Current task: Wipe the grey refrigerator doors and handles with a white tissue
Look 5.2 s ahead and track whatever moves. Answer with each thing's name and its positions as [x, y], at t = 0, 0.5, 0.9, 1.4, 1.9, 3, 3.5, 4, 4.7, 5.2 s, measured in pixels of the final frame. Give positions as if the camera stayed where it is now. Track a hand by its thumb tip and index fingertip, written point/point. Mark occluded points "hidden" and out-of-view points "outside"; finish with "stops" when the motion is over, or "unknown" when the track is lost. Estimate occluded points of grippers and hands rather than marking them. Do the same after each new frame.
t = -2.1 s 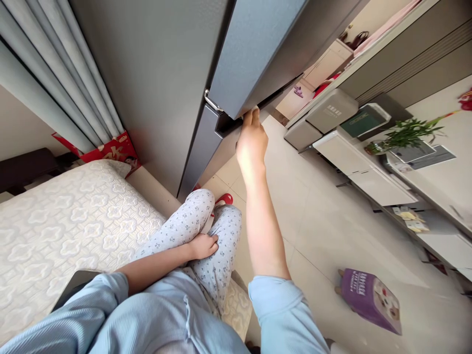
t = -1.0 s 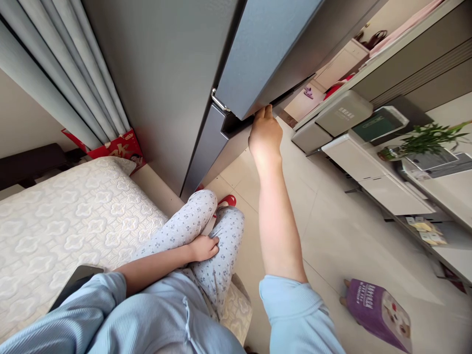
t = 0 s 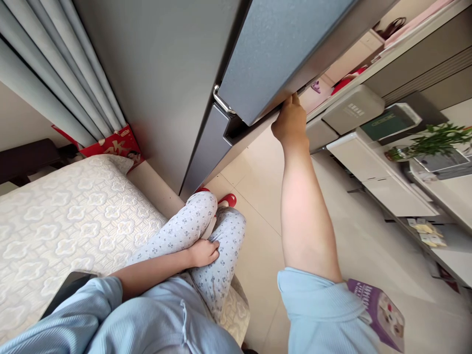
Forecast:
white tissue: hidden hidden hidden [232, 138] hidden hidden hidden hidden hidden [262, 130]
right hand: [272, 112]/[282, 96] [267, 124]/[274, 101] [260, 137]/[259, 114] [234, 147]/[230, 128] [256, 129]/[257, 112] unknown

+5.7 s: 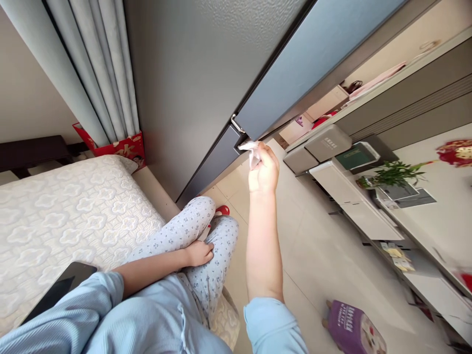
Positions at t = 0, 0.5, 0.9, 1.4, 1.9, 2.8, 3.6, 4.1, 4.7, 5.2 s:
white tissue: [251, 149] [261, 158] [248, 175] [244, 190] [263, 171] [236, 152] [265, 144] [271, 134] [242, 152] [251, 147]
left hand: [211, 253]/[209, 253] [222, 232]/[222, 237] [246, 176]/[245, 177] [243, 189]/[242, 192] [220, 203]/[221, 201] [208, 210]/[211, 204] stops
right hand: [258, 143]/[253, 149] [273, 163]/[266, 159] [263, 185]/[256, 180] [234, 205]/[250, 187] [269, 179]/[263, 168] [251, 166]/[232, 149] [270, 148]/[262, 135] [273, 141]/[267, 129] [251, 159]/[235, 150] [258, 158]/[249, 140]

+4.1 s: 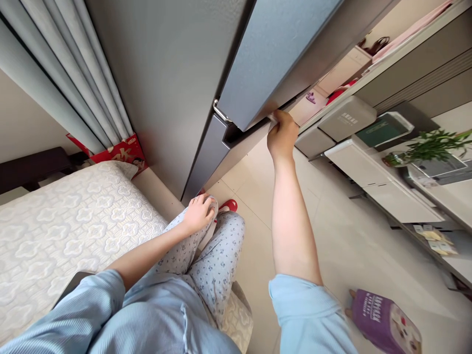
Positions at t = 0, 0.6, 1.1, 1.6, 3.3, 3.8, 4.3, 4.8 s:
white tissue: [272, 119] [232, 147] [246, 138] [262, 125] hidden hidden hidden hidden
right hand: [274, 126]/[267, 113] [244, 154]/[223, 145] [255, 150]/[242, 130] [264, 136]/[258, 119] unknown

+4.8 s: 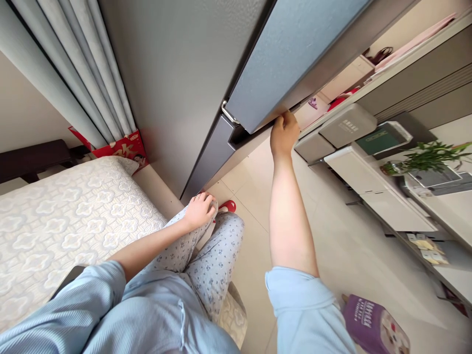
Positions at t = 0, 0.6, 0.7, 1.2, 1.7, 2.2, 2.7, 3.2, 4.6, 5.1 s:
white tissue: hidden hidden [257, 137] [244, 138] [243, 140] [256, 134] [265, 128] hidden hidden hidden
right hand: [282, 119]/[271, 119] [264, 131]/[254, 129] [262, 133]/[251, 132] [249, 142]/[239, 139] [250, 141]/[238, 141] [262, 135]/[250, 134] [270, 129]/[259, 129] [279, 121]/[266, 120] [286, 114]/[280, 119] [274, 125]/[265, 126]

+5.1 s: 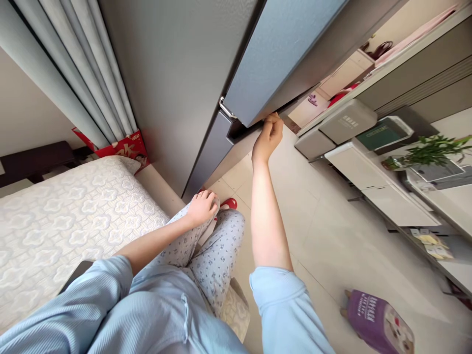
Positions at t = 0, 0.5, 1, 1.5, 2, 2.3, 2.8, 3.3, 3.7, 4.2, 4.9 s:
white tissue: hidden [251, 130] [238, 138] [238, 138] [242, 133] [245, 131] [254, 128] [262, 122] hidden hidden hidden
right hand: [270, 120]/[262, 122] [256, 133]/[245, 132] [243, 140]/[233, 138] [244, 141]/[234, 138] [249, 137]/[237, 135] [253, 134]/[241, 133] [259, 130]/[250, 129] [267, 124]/[258, 125] [275, 118]/[266, 122] [282, 111]/[272, 113] [288, 103]/[283, 111]

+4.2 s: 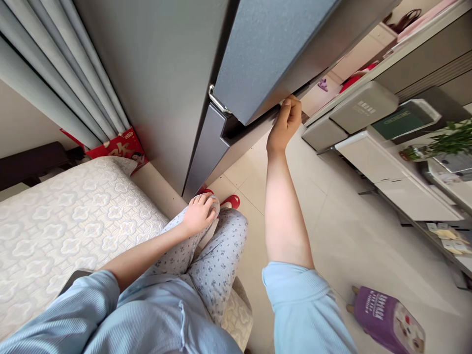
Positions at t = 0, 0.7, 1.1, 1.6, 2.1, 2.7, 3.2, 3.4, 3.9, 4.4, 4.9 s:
white tissue: hidden hidden hidden hidden hidden [242, 130] [231, 139] [232, 137] [237, 134] [259, 119] [276, 107]
right hand: [291, 100]/[277, 103] [298, 89]/[291, 100] [295, 93]/[285, 102] [287, 102]/[278, 108] [274, 113]/[261, 118] [250, 134]/[238, 133] [239, 143]/[227, 140] [238, 144]/[226, 140] [245, 138]/[232, 136] [268, 123]/[253, 120] [284, 107]/[270, 109]

